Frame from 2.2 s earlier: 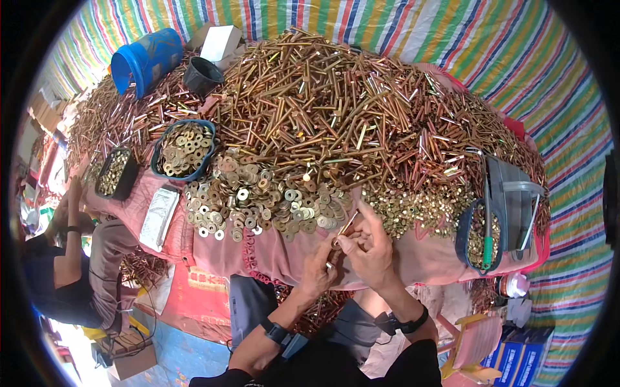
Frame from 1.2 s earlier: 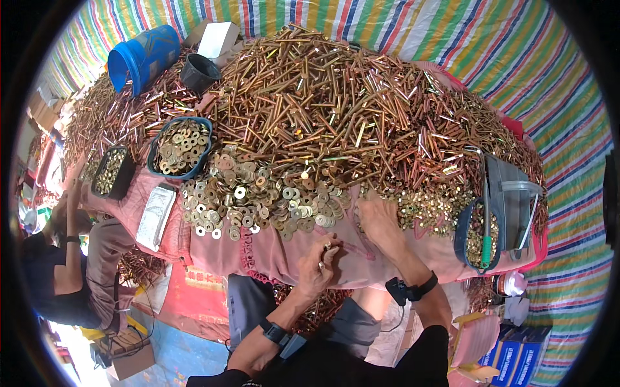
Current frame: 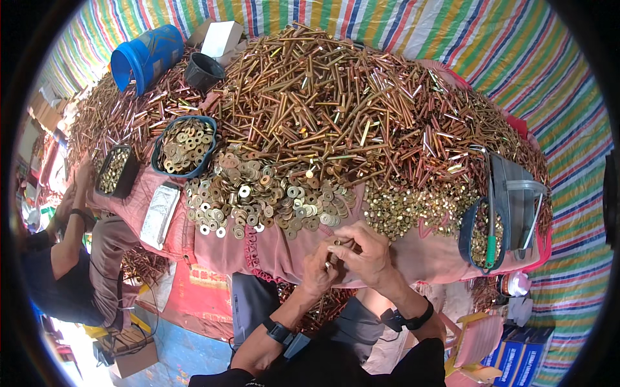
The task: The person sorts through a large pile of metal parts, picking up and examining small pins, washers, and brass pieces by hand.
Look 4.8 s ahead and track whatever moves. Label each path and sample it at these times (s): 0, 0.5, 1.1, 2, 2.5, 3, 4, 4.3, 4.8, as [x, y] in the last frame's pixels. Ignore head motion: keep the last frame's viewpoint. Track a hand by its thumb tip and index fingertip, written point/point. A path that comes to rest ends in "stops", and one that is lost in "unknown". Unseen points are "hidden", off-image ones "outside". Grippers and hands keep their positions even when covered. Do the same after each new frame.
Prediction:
copper-colored sleeve anchor: [338, 244] [339, 246] [336, 243] [347, 261] hidden hidden hidden hidden hidden
brass-colored bolt: [327, 264] [327, 266] [326, 263] [313, 253] [311, 245] [319, 247] [326, 251] stops
small brass hex nut: [338, 242] [337, 244] [336, 241] [357, 251] hidden hidden hidden hidden hidden
left hand: [335, 254]/[339, 238] [336, 255]/[341, 239] [331, 252]/[336, 240] [329, 238]/[331, 234] [324, 232]/[326, 227] [332, 238]/[335, 235] [338, 240]/[339, 240] stops
right hand: [338, 251]/[338, 243] [333, 252]/[338, 241] [331, 251]/[340, 243] [359, 240]/[361, 240] [342, 259]/[346, 257] [374, 182]/[393, 166] [366, 175]/[377, 147] [361, 184]/[370, 158] [354, 189]/[352, 169]

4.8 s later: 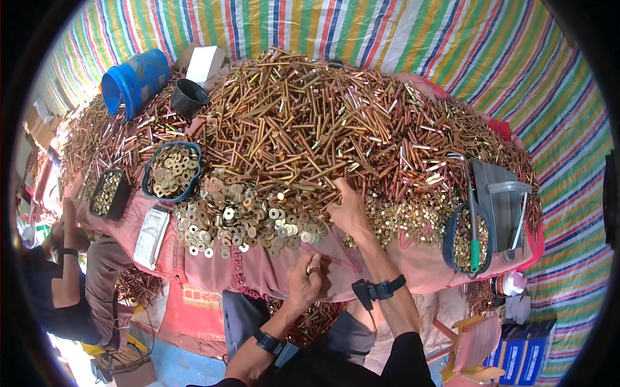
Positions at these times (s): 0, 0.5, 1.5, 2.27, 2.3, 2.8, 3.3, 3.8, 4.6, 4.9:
brass-colored bolt: [309, 268] [294, 264] hidden hidden hidden hidden hidden hidden hidden hidden
bunch of brass-colored bolts: [325, 192] [303, 223] [319, 241] [316, 247] [316, 247] [315, 255] [315, 256] [306, 257] [300, 266] [300, 263]
left hand: [318, 257]/[320, 259] [303, 252]/[311, 254] [303, 243]/[312, 246] [309, 243]/[313, 249] [310, 243]/[313, 249] [307, 245]/[308, 247] [307, 245]/[309, 247] [313, 252]/[312, 250] [295, 257]/[298, 257] [299, 251]/[299, 250]
right hand: [334, 206]/[331, 188] [310, 236]/[307, 222] [341, 257]/[339, 230] [334, 251]/[337, 232] [334, 250]/[337, 232] [344, 247]/[342, 237] [341, 270]/[348, 256] [315, 275]/[329, 264] [323, 255]/[331, 250] [313, 258]/[321, 259]

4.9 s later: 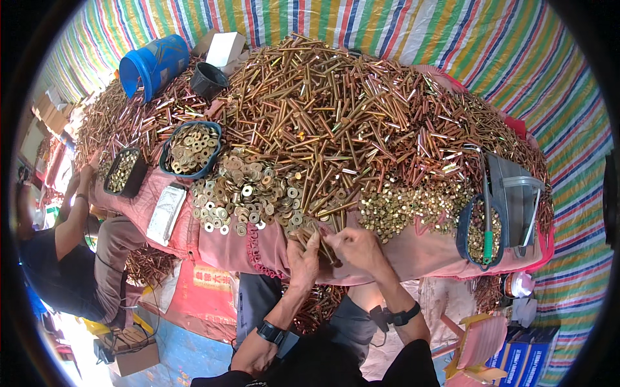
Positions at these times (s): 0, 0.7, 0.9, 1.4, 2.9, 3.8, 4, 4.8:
left hand: [315, 231]/[316, 231] [304, 229]/[311, 231] [304, 228]/[308, 229] [307, 232]/[309, 232] [331, 241]/[322, 225] [325, 243]/[320, 241] [320, 235]/[314, 234] [329, 246]/[326, 239]
right hand: [329, 240]/[336, 241] [345, 217]/[342, 204] [346, 239]/[335, 229] [334, 230]/[322, 221] [336, 244]/[334, 219] [321, 204]/[340, 215] [326, 204]/[341, 216] [335, 221]/[335, 209]

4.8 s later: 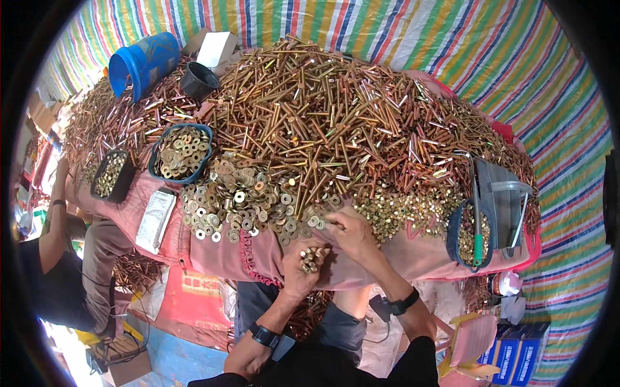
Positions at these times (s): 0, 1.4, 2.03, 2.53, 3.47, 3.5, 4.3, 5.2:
bunch of brass-colored bolts: [311, 259] [318, 263] [322, 264] [325, 266] [322, 265] stops
flat metal washer: [329, 226] [337, 245] hidden hidden hidden hidden hidden hidden
copper-colored sleeve anchor: hidden hidden hidden [382, 203] [337, 254] [337, 254] [334, 243] [340, 246]
left hand: [323, 252]/[320, 245] [329, 260]/[327, 245] [333, 261]/[330, 251] [331, 261]/[331, 252] [337, 265]/[331, 249] [337, 264]/[331, 247] [334, 254]/[330, 240] [331, 258]/[333, 245]
right hand: [328, 227]/[328, 215] [343, 239]/[343, 243] [373, 191]/[380, 194] [376, 208]/[380, 209] [341, 253]/[341, 242] [341, 254]/[341, 243] [355, 226]/[356, 222] [347, 244]/[341, 233]

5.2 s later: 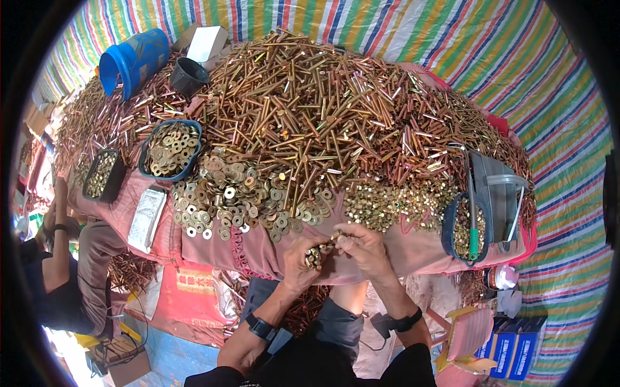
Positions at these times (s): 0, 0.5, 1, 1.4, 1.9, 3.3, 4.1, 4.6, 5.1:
copper-colored sleeve anchor: hidden hidden hidden hidden hidden hidden hidden [366, 199] [328, 237]
left hand: [324, 253]/[325, 240] [330, 260]/[326, 242] [331, 261]/[326, 245] [332, 263]/[325, 247] [336, 266]/[328, 249] [321, 248]/[316, 241] [322, 250]/[318, 242] [323, 249]/[318, 242] [327, 246]/[319, 242]
right hand: [339, 239]/[333, 228] [335, 242]/[341, 232] [332, 246]/[342, 234] [331, 248]/[344, 244] [337, 239]/[347, 235] [330, 235]/[327, 243] [389, 182]/[391, 172] [383, 194]/[382, 193] [337, 252]/[342, 231]

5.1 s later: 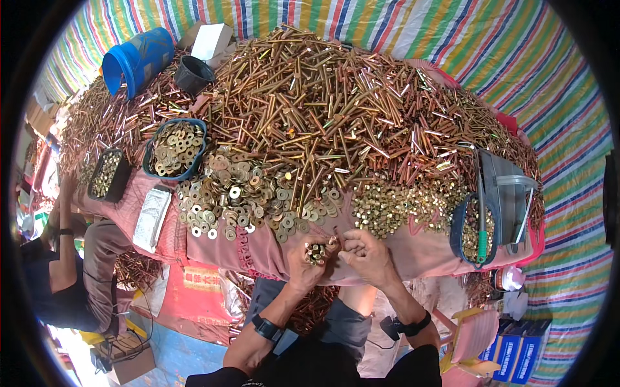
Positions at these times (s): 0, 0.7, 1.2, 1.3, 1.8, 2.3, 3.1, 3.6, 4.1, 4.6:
copper-colored sleeve anchor: [335, 237] [329, 244] [329, 238] [330, 238] [332, 238] [333, 239] [334, 241] [335, 243] [337, 257] hidden
left hand: [333, 247]/[325, 243] [327, 249]/[323, 241] [328, 248]/[324, 238] [327, 247]/[323, 237] [332, 258]/[325, 234] [329, 258]/[327, 238] [331, 260]/[324, 240] [334, 264]/[326, 242] [331, 261]/[329, 244] [326, 250]/[318, 245]
right hand: [344, 253]/[349, 232] [337, 242]/[337, 226] [360, 219]/[364, 212] [356, 216]/[361, 209] [341, 236]/[340, 227] [328, 241]/[340, 231] [328, 244]/[342, 239] [329, 244]/[342, 238] [338, 242]/[346, 237] [333, 195]/[340, 196]

